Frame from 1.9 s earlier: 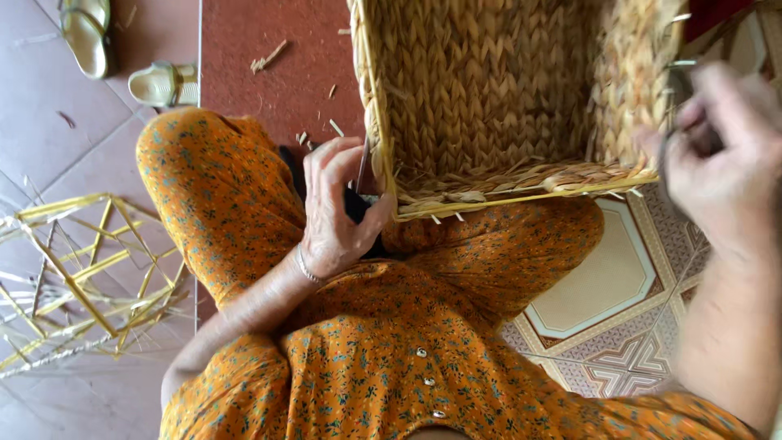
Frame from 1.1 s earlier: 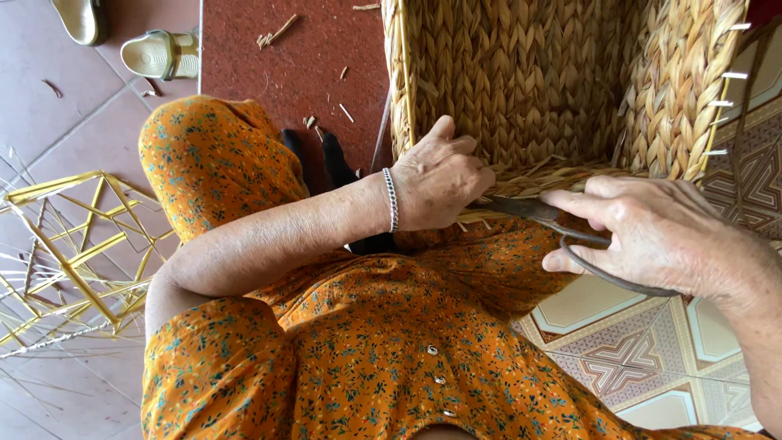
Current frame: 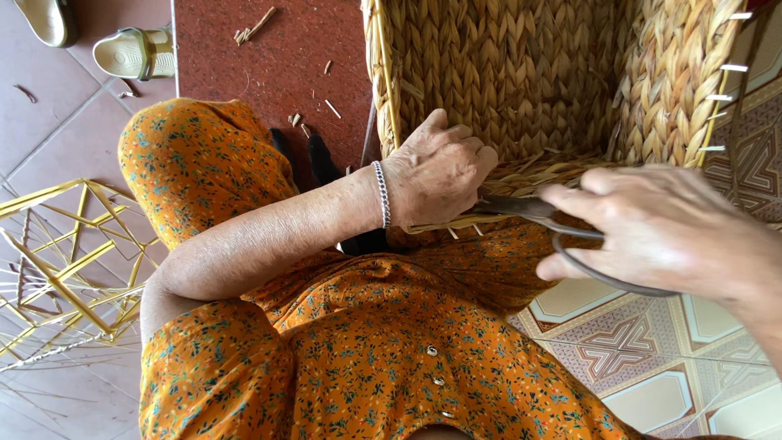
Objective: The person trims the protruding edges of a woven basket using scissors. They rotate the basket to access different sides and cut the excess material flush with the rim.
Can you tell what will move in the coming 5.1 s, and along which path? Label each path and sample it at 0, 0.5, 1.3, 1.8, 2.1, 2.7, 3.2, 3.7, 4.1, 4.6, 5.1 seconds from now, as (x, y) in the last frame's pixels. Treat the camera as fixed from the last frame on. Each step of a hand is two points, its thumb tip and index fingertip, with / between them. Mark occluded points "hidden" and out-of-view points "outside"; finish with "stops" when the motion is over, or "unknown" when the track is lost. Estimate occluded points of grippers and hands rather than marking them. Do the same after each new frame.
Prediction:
dark metal scissors: (565, 229) (552, 242) (546, 244) (584, 215) (568, 213) (576, 210) (560, 213) (549, 218) (751, 230) (603, 227) (586, 254)
left hand: (468, 187)/(471, 169) (475, 191)/(475, 179) (474, 186)/(474, 180) (451, 154)/(480, 134) (454, 191)/(454, 185) (458, 181)/(455, 180) (453, 188)/(459, 180) (438, 172)/(470, 173) (470, 150)/(490, 136) (304, 131)/(308, 107) (366, 152)/(373, 114)
right hand: (556, 279)/(559, 202) (543, 285)/(551, 201) (527, 287)/(546, 198) (564, 242)/(601, 201) (553, 262)/(581, 203) (568, 253)/(570, 184) (542, 252)/(576, 200) (533, 246)/(580, 220) (680, 203)/(714, 174) (597, 216)/(611, 213) (613, 221)/(643, 213)

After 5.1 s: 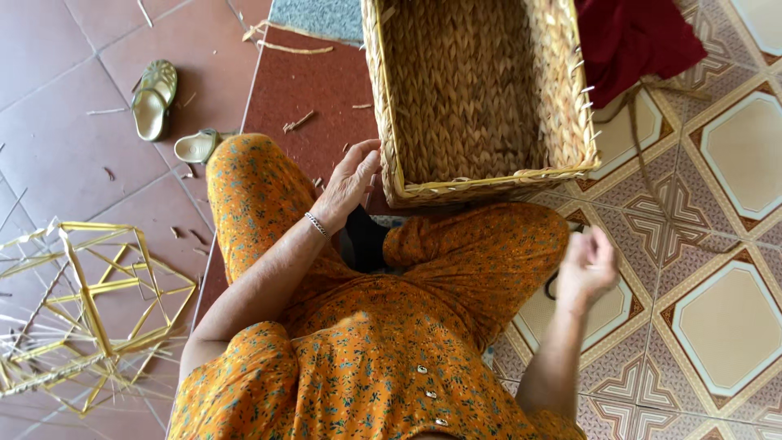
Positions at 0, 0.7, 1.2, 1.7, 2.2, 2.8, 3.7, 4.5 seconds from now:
rectangular woven basket: (477, 86) (469, 35) (467, 52) (458, 91) (467, 105) (458, 104) (467, 85) (453, 99)
left hand: (373, 154)/(378, 145) outside outside (322, 18)/outside (315, 56)/outside (577, 178)/(633, 155) (533, 178)/(578, 153) (500, 144)/(534, 112)
right hand: (574, 237)/(594, 227) (415, 225)/(478, 195) (459, 226)/(493, 206) (684, 175)/(619, 171) (628, 192)/(682, 160) (614, 174)/(630, 160) (607, 177)/(613, 162) (564, 180)/(582, 163)

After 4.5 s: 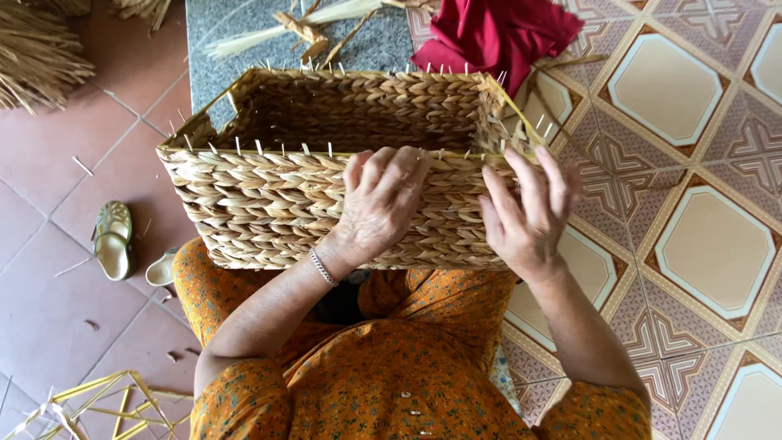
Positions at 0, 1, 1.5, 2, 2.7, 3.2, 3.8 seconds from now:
left hand: (413, 184)/(425, 151) (447, 198)/(445, 155) (439, 200)/(444, 159) (383, 187)/(382, 148) (391, 198)/(402, 159) (390, 196)/(400, 157) (392, 215)/(391, 175)
right hand: (486, 189)/(491, 172) (477, 176)/(473, 161) (480, 186)/(466, 158) (437, 190)/(431, 168) (445, 170)/(444, 164) (440, 174)/(431, 161) (446, 181)/(433, 172)

